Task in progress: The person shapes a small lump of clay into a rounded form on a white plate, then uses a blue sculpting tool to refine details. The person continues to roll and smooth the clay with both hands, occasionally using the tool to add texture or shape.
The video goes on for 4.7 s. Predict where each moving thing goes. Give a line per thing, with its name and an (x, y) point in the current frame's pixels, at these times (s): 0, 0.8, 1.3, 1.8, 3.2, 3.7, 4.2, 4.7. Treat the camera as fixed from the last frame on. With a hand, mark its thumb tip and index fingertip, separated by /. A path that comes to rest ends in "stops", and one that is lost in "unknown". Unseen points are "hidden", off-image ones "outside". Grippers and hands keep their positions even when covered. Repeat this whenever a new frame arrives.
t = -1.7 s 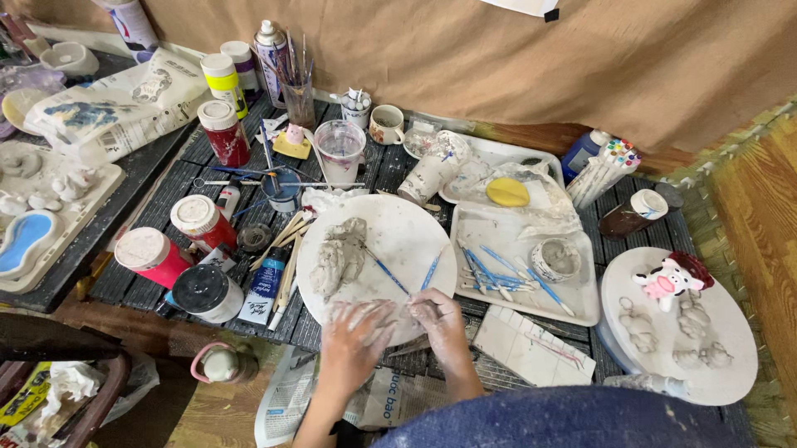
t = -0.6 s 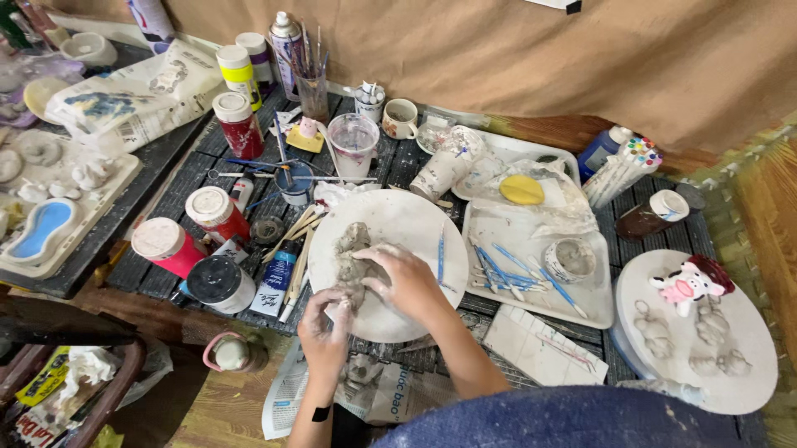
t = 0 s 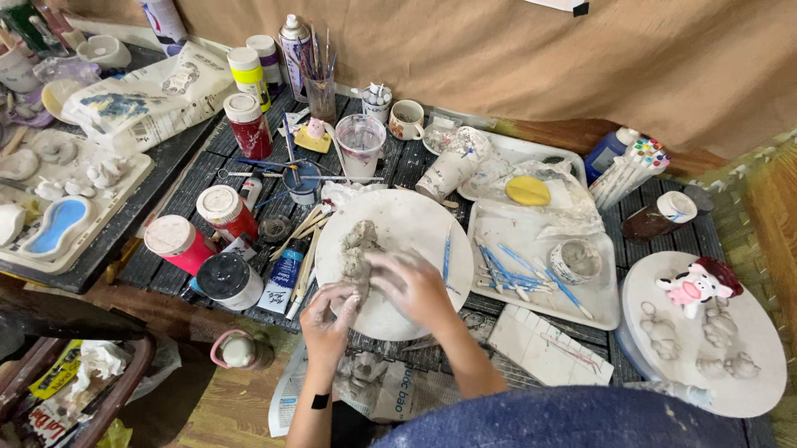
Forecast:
small grey clay lump: (337, 304) (379, 313) (381, 315) (379, 313) (339, 312) stops
left hand: (356, 298)/(353, 289) (383, 320)/(376, 310) (380, 319)/(379, 309) (378, 317)/(374, 306) (352, 308)/(351, 304) stops
right hand: (369, 284)/(366, 262) (389, 312)/(392, 303) (390, 316)/(392, 304) (394, 311)/(392, 300) (375, 283)/(370, 268) (382, 277)/(386, 268) (367, 264)/(357, 255) (374, 273)/(370, 262)

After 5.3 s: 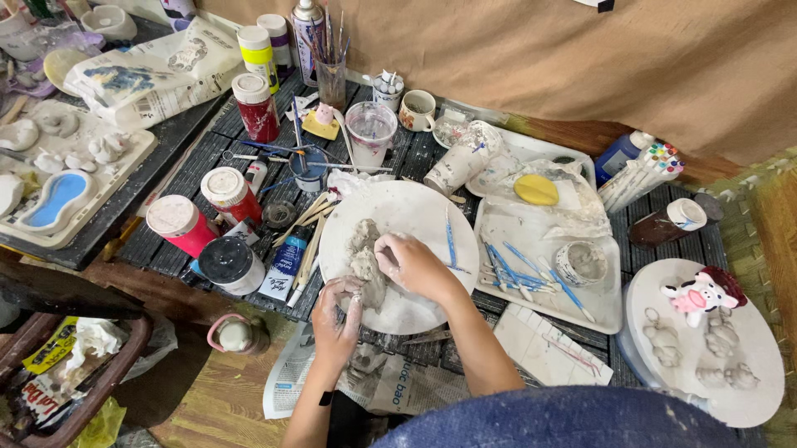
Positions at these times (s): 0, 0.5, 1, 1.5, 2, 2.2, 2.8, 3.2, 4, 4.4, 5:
small grey clay lump: (344, 301) (346, 303) (346, 304) (384, 300) (393, 290) (404, 297) (371, 317) (375, 317) (413, 314) stops
small grey clay ball: hidden hidden hidden hidden hidden hidden (444, 303) (448, 304) (428, 292) (417, 286) (435, 284)
left hand: (358, 298)/(354, 288) (363, 299)/(358, 290) (363, 298)/(358, 287) (380, 305)/(377, 294) (394, 308)/(390, 292) (397, 306)/(395, 287) (387, 305)/(387, 294) (392, 307)/(391, 292) (409, 315)/(411, 300) (411, 314)/(419, 301) (414, 318)/(411, 310)
right hand: (377, 255)/(379, 250) (392, 260)/(390, 242) (389, 253)/(390, 250) (397, 304)/(393, 288) (401, 294)/(400, 278) (411, 290)/(407, 281) (417, 303)/(425, 295) (418, 305)/(427, 299) (421, 304)/(421, 292) (420, 307)/(415, 297) (422, 312)/(419, 306)

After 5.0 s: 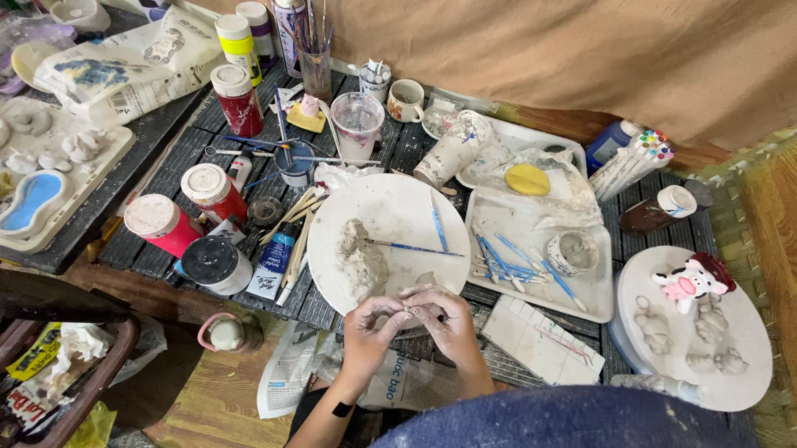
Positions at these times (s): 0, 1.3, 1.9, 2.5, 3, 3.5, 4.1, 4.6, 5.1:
small grey clay lump: (405, 312) (387, 302) (396, 317) (365, 316) (414, 317) (413, 315) (379, 318) (355, 310) (371, 322)
small grey clay ball: (426, 280) (426, 280) (426, 280) (424, 285) (410, 290) stops
left hand: (405, 315)/(401, 307) (383, 311)/(381, 300) (398, 324)/(388, 313) (386, 313)/(383, 301) (418, 322)/(413, 305) (409, 321)/(409, 306) (402, 318)/(394, 305) (372, 304)/(371, 297) (397, 310)/(396, 300)
right hand: (412, 309)/(409, 303) (396, 292)/(388, 283) (404, 317)/(399, 311) (440, 299)/(439, 295) (427, 305)/(426, 301) (422, 313)/(420, 306) (419, 313)/(420, 307) (435, 308)/(435, 300) (425, 309)/(424, 300)

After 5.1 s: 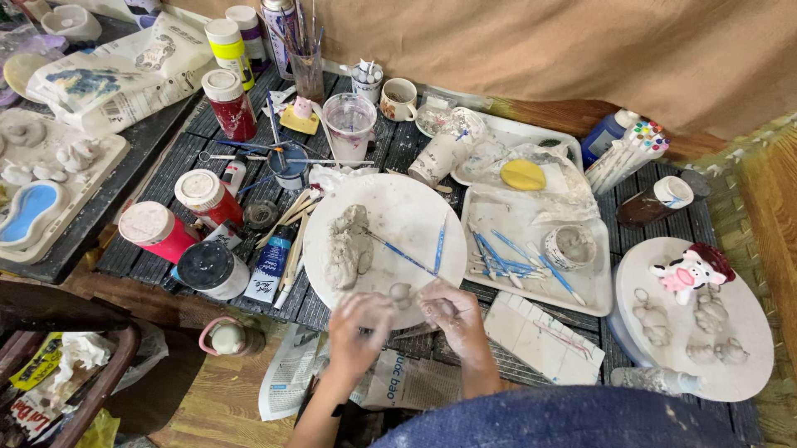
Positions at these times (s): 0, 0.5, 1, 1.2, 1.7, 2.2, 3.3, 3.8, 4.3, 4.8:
small grey clay lump: (369, 321) (408, 313) (409, 313) (408, 312) (407, 313) (406, 314) (404, 312) (402, 312) (365, 319) (361, 310)
right hand: (423, 307)/(422, 298) (419, 313)/(416, 305) (419, 312)/(415, 306) (420, 311)/(416, 303) (415, 313)/(414, 305) (417, 312)/(413, 307) (415, 312)/(411, 303) (412, 312)/(410, 305) (427, 299)/(424, 290) (397, 308)/(405, 278)

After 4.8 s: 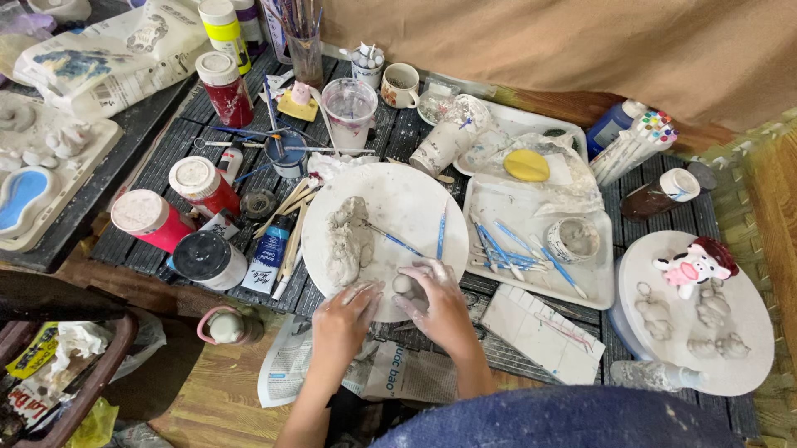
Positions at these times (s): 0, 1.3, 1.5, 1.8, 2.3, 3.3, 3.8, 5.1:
small grey clay lump: (357, 302) (362, 300) (361, 300) (349, 303) (333, 302) (402, 299) (405, 300) (393, 305)
small grey clay ball: (403, 284) (395, 285) (395, 285) (380, 289) hidden hidden hidden hidden
left hand: (378, 297)/(376, 285) (382, 294)/(374, 268) (378, 294)/(372, 269) (367, 296)/(362, 276) (353, 294)/(349, 282) (401, 293)/(399, 281) (402, 294)/(396, 278) (402, 308)/(396, 288)
right hand: (394, 300)/(402, 270) (407, 295)/(409, 268) (407, 293)/(408, 271) (407, 280)/(403, 261) (352, 257)/(352, 250) (413, 283)/(408, 279) (410, 293)/(406, 280) (413, 297)/(412, 291)

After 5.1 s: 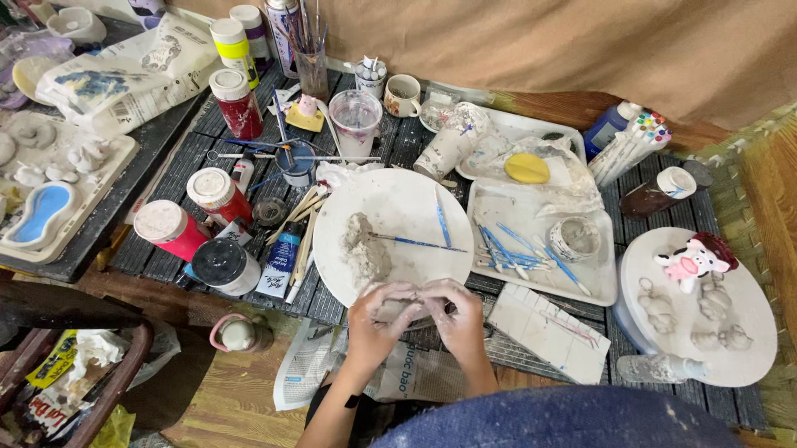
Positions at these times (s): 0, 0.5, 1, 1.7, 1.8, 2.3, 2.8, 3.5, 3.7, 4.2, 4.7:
small grey clay lump: (405, 306) (370, 307) (357, 295) (396, 303) (403, 302) (397, 297) (398, 294) (401, 296) (400, 295) hidden hidden
left hand: (414, 308)/(408, 288) (391, 303)/(391, 289) (367, 294)/(370, 282) (401, 309)/(401, 285) (404, 309)/(400, 282) (376, 293)/(398, 274) (381, 293)/(398, 276) (388, 295)/(403, 282) (385, 295)/(400, 282) (367, 259)/(414, 246) (413, 268)/(423, 221)
right hand: (424, 298)/(423, 292) (404, 267)/(406, 259) (387, 272)/(372, 253) (402, 315)/(401, 294) (405, 315)/(406, 297) (432, 302)/(426, 292) (432, 301)/(437, 290) (436, 297)/(428, 294) (432, 303)/(429, 295) (398, 308)/(391, 291) (401, 271)/(412, 215)

